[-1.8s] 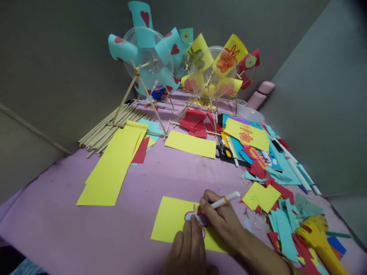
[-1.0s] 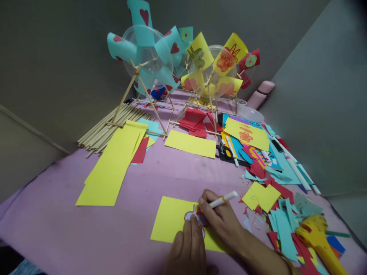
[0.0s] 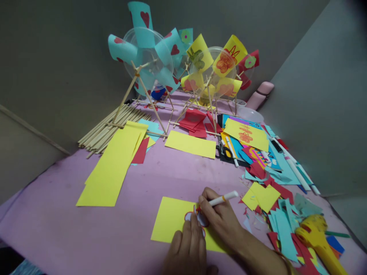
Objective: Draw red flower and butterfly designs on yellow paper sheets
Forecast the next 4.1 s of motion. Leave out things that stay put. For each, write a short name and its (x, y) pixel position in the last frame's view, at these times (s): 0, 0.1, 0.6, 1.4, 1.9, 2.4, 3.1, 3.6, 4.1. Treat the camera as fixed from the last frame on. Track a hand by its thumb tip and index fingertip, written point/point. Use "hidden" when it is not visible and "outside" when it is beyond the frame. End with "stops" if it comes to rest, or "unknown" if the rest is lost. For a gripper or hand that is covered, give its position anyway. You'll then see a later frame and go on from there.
white marker with red tip: (219, 201) (219, 201) (219, 200) (218, 200) (219, 200) (225, 199) (220, 201) (231, 199) (229, 201)
right hand: (199, 196)/(205, 212) (198, 196)/(205, 212) (198, 196)/(205, 211) (198, 195)/(205, 210) (198, 194)/(204, 210) (204, 192)/(207, 208) (199, 195)/(203, 210) (209, 191)/(214, 207) (209, 193)/(213, 210)

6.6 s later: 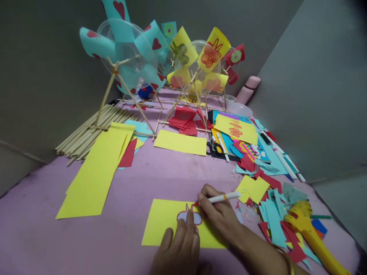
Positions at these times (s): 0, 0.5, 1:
white marker with red tip: (219, 199) (225, 199) (214, 233)
left hand: (210, 255)/(196, 228) (208, 261)/(193, 224) (174, 236)/(174, 220)
right hand: (199, 194)/(205, 208) (203, 188)/(202, 197) (201, 223)/(201, 221)

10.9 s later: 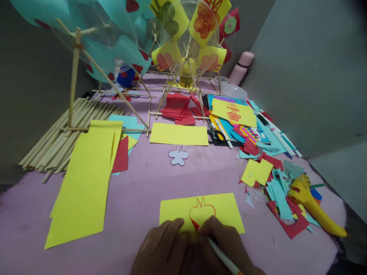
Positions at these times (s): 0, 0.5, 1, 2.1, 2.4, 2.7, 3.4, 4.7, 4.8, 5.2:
white marker with red tip: (218, 251) (221, 251) (222, 249) (226, 248) (225, 247) (226, 247) (225, 252) (234, 253) (236, 254) (227, 258)
right hand: (205, 234)/(200, 238) (209, 238)/(203, 241) (211, 236)/(207, 240) (212, 234)/(211, 239) (212, 233)/(210, 238) (211, 232)/(210, 239) (211, 238)/(208, 243) (217, 241)/(216, 249) (219, 243)/(219, 248) (210, 241)/(210, 252)

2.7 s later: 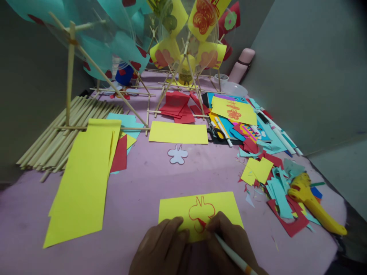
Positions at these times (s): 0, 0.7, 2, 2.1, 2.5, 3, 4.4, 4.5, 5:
white marker with red tip: (225, 246) (224, 250) (233, 252) (235, 252) (226, 257) (224, 254) (228, 259) (228, 259) (232, 258)
right hand: (210, 231)/(209, 238) (210, 237)/(207, 241) (216, 240)/(215, 247) (218, 242)/(218, 247) (209, 239)/(209, 251) (207, 237)/(210, 246) (209, 247)/(212, 254) (210, 251)/(212, 255) (213, 246)/(217, 255)

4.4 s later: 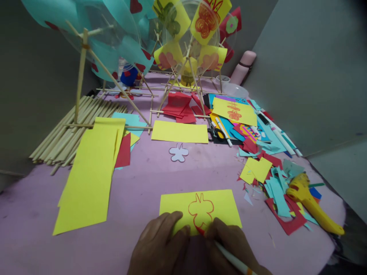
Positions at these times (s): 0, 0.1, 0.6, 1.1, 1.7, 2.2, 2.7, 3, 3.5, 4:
white marker with red tip: (225, 253) (225, 253) (229, 252) (235, 251) (237, 249) (244, 249) (236, 250) (234, 251) (236, 250) (238, 251)
left hand: (179, 242)/(186, 232) (179, 241)/(185, 231) (180, 241)/(185, 231) (180, 238)/(185, 229) (179, 240)/(186, 230) (183, 237)/(195, 222) (190, 239)/(196, 227) (190, 237)/(197, 228) (184, 237)/(197, 229) (182, 238)/(197, 229)
right hand: (207, 242)/(210, 248) (208, 245)/(210, 249) (211, 240)/(214, 248) (212, 233)/(219, 243) (214, 229)/(220, 243) (222, 233)/(228, 242) (213, 236)/(217, 243) (212, 237)/(217, 242) (216, 236)/(218, 243) (219, 237)/(222, 243)

